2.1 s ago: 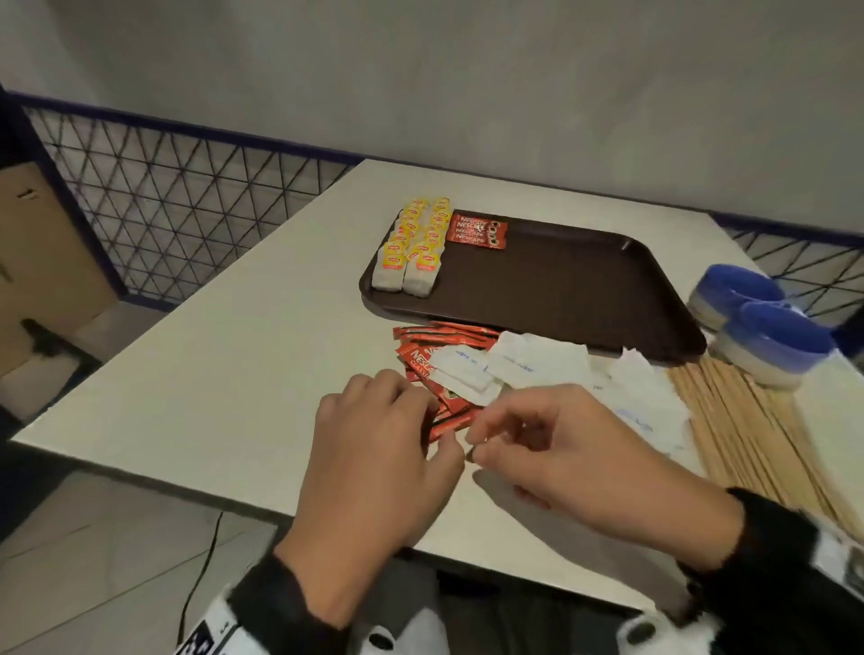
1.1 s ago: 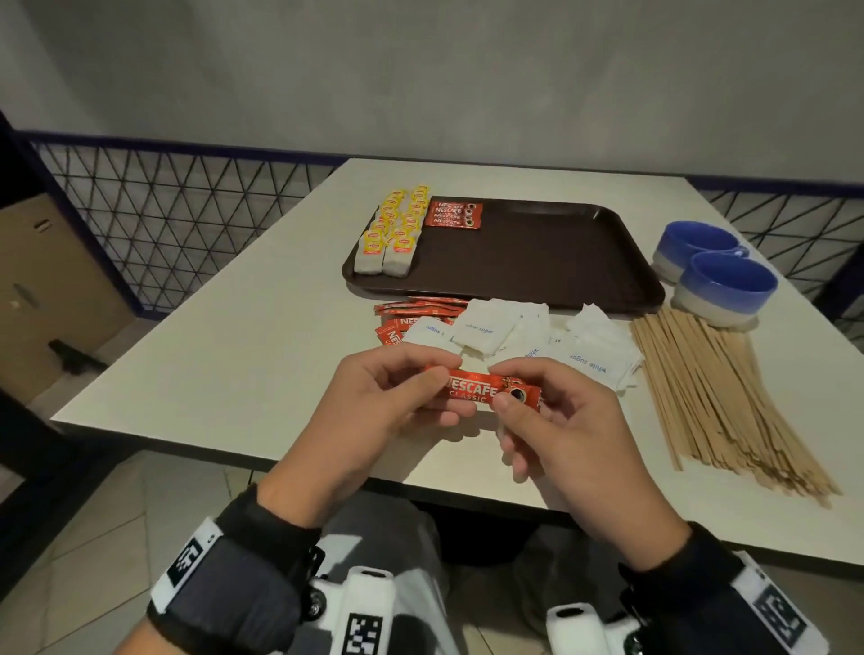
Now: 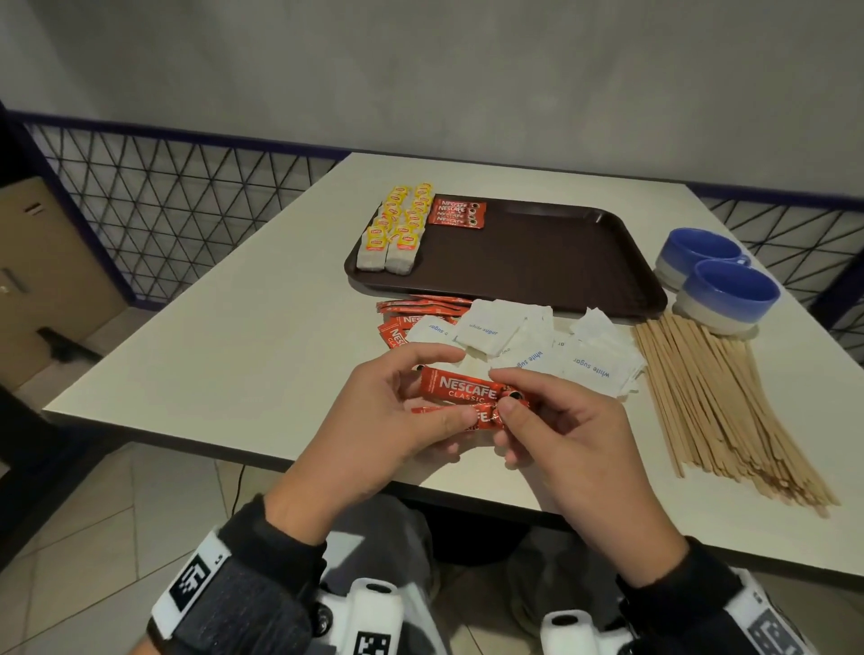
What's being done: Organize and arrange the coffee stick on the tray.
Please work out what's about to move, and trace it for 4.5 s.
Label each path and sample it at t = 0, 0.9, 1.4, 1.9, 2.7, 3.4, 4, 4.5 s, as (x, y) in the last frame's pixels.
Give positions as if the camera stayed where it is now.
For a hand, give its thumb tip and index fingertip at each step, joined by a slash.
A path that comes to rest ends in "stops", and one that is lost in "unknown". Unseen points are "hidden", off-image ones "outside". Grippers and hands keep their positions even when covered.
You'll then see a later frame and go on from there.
red Nescafe coffee stick: (473, 390) (439, 345) (475, 199) hidden hidden hidden hidden hidden
red Nescafe coffee stick: (462, 417) (432, 365) (472, 214) hidden hidden hidden hidden hidden
left hand: (474, 418)/(467, 359) (448, 367)/(437, 330) (410, 351)/(398, 330) unknown
right hand: (507, 404)/(492, 376) (438, 370)/(425, 349) (481, 221)/(484, 217) unknown

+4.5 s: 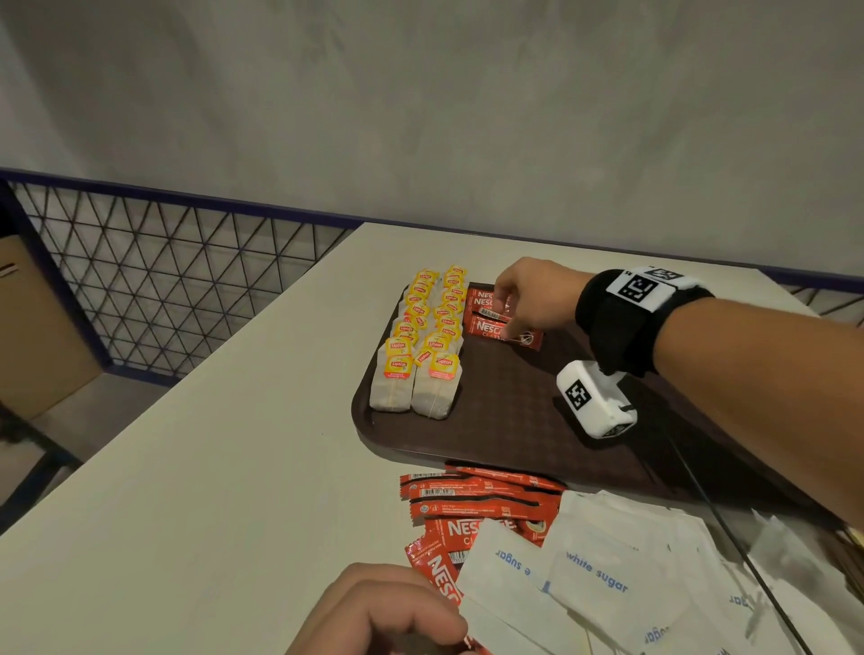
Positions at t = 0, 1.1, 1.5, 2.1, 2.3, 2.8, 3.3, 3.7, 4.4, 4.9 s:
red Nescafe coffee stick: hidden hidden (514, 300) (506, 294) (513, 310) (496, 335) (495, 325) stops
red Nescafe coffee stick: hidden hidden (512, 321) (474, 342) (463, 338) (470, 346) (473, 358) (464, 349) (513, 332) (492, 332)

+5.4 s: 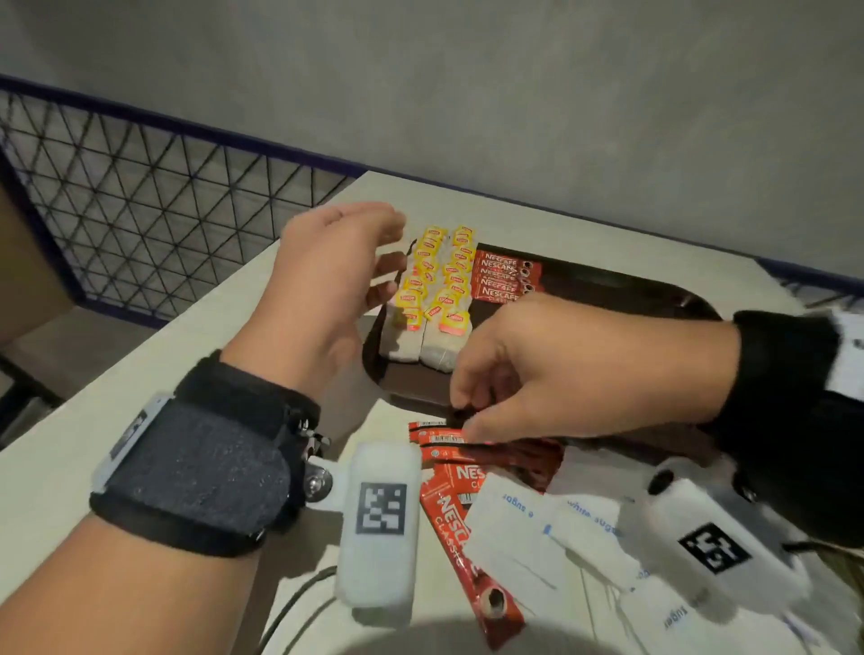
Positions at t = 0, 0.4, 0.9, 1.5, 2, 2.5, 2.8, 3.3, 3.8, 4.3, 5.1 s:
red Nescafe coffee stick: hidden hidden hidden (594, 302) (616, 331) (653, 326) (627, 333) (627, 339) (590, 352) (597, 358) (537, 311)
red Nescafe coffee stick: hidden hidden hidden (575, 410) (573, 374) (556, 315) (564, 314) (530, 304) (545, 331) (572, 357) (521, 293)
red Nescafe coffee stick: hidden hidden hidden (551, 395) (531, 372) (513, 350) (514, 346) (500, 381) (499, 461) (507, 466) (505, 482)
left hand: (401, 218)/(400, 211) (365, 207)/(363, 204) (346, 196)/(346, 197) (526, 232)/(528, 278) (602, 407)/(621, 397) (546, 318)/(603, 337) (558, 315)/(598, 339) (598, 297)/(566, 324) (570, 317)/(587, 331) (601, 338)/(579, 345) (612, 372)/(606, 399)
right hand: (462, 431)/(467, 411) (391, 540)/(460, 493) (396, 463)/(383, 447) (564, 306)/(542, 288) (609, 333)/(600, 351) (677, 319)/(660, 327) (662, 323)/(621, 294) (662, 327)/(617, 297) (615, 344)/(597, 321) (624, 335)/(605, 305) (556, 317)/(549, 306)

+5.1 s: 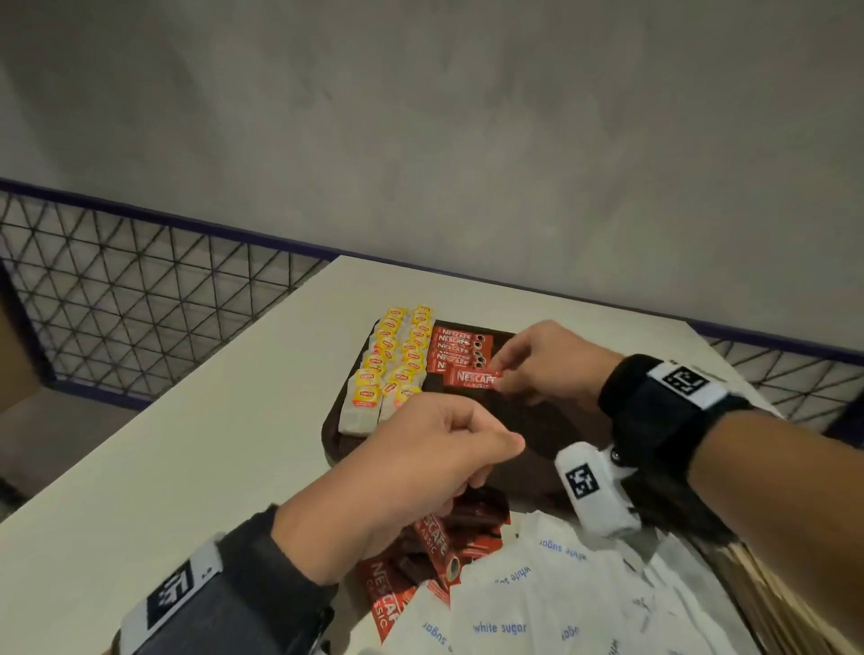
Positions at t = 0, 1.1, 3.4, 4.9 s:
red Nescafe coffee stick: (481, 380) (456, 381) stops
red Nescafe coffee stick: (435, 540) (428, 526) (533, 427) (541, 422)
left hand: (521, 436)/(516, 460) (508, 412)/(500, 435) (411, 614)/(444, 514) (481, 427)/(492, 413)
right hand: (495, 385)/(489, 376) (459, 377)/(453, 363) (556, 439)/(549, 446) (548, 424)/(545, 426)

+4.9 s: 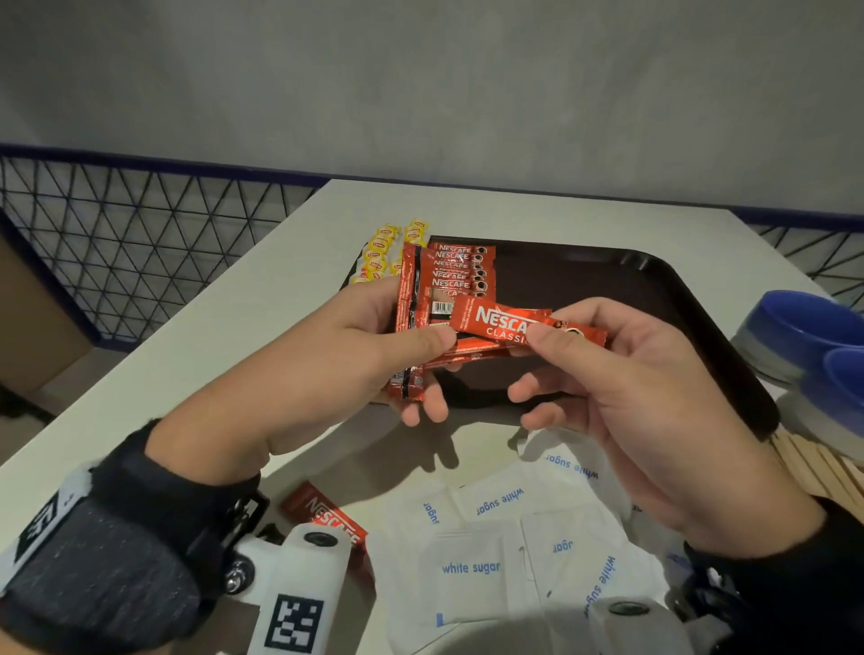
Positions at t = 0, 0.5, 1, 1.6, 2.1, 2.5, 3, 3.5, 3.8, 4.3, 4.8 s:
red Nescafe coffee stick: (527, 328) (525, 326) (516, 316) (569, 294) (487, 290) (480, 275) (395, 184) (334, 153) (356, 165) (358, 171) (410, 235)
red Nescafe coffee stick: (493, 315) (497, 307) (483, 326) (501, 302) (507, 309) (566, 299) (567, 295) (457, 311) (454, 312) (447, 308) (445, 311)
red Nescafe coffee stick: (473, 348) (472, 339) (472, 343) (477, 329) (439, 313) (442, 297) (376, 214) (323, 190) (341, 201) (342, 200) (381, 218)
red Nescafe coffee stick: hidden hidden (455, 361) (445, 347) (433, 334) (428, 318) (372, 244) (329, 213) (348, 224) (349, 227) (374, 266)
red Nescafe coffee stick: (409, 317) (415, 308) (420, 292) (407, 284) (402, 255) (382, 261) (301, 212) (250, 194) (270, 202) (271, 202) (312, 232)
left hand: (454, 338)/(471, 323) (455, 324)/(469, 313) (454, 303)/(459, 338) (443, 294)/(452, 330) (423, 258)/(441, 319) (414, 270)/(425, 297) (342, 212)/(361, 234) (289, 187)/(317, 208) (307, 195)/(332, 220) (306, 196)/(333, 222) (350, 224)/(361, 252)
right hand: (534, 329)/(532, 332) (534, 332)/(558, 294) (526, 339)/(513, 324) (568, 311)/(562, 299) (556, 331)/(546, 301) (568, 323)/(566, 274) (583, 303)/(570, 300) (472, 311)/(485, 300) (468, 316)/(483, 300) (459, 308)/(474, 285) (412, 213)/(410, 202)

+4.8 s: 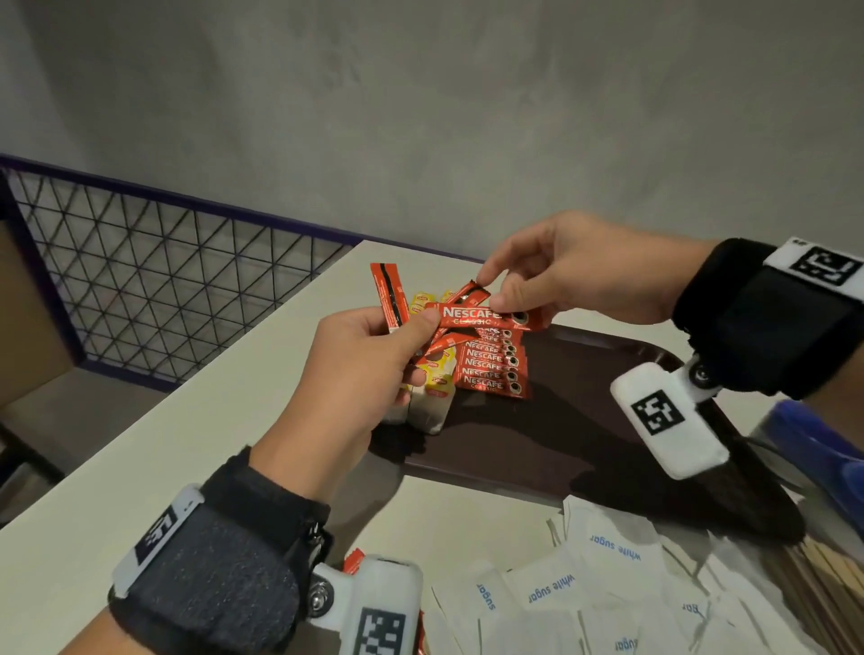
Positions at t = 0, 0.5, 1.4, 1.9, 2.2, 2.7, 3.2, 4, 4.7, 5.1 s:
red Nescafe coffee stick: (486, 319) (513, 404) (495, 398) (495, 398) (495, 398) (495, 398) (495, 398) (495, 398) hidden hidden
red Nescafe coffee stick: (459, 300) (432, 286) (458, 311) (524, 333) (540, 325) (527, 330) (525, 347) (496, 410) stops
red Nescafe coffee stick: (445, 340) (425, 320) (444, 344) (516, 351) (524, 347) (480, 364) (460, 331) (433, 304) (501, 374) (523, 382)
red Nescafe coffee stick: (394, 304) (367, 290) (397, 306) (456, 316) (454, 313) (461, 315) (452, 317) (370, 298) (489, 332) (432, 304)
left hand: (432, 302)/(433, 326) (405, 288)/(414, 316) (432, 310)/(438, 327) (485, 338)/(490, 349) (475, 345)/(495, 339) (470, 368)/(482, 342) (486, 343)/(489, 352) (436, 340)/(394, 340) (497, 363)/(504, 384) (443, 308)/(465, 354)
right hand: (489, 300)/(481, 287) (522, 393)/(516, 383) (511, 324)/(496, 328) (576, 323)/(570, 331) (584, 309)/(577, 314) (572, 325)/(566, 323) (563, 334)/(556, 319) (524, 415)/(530, 412) (530, 343)/(526, 344) (557, 379)/(557, 392)

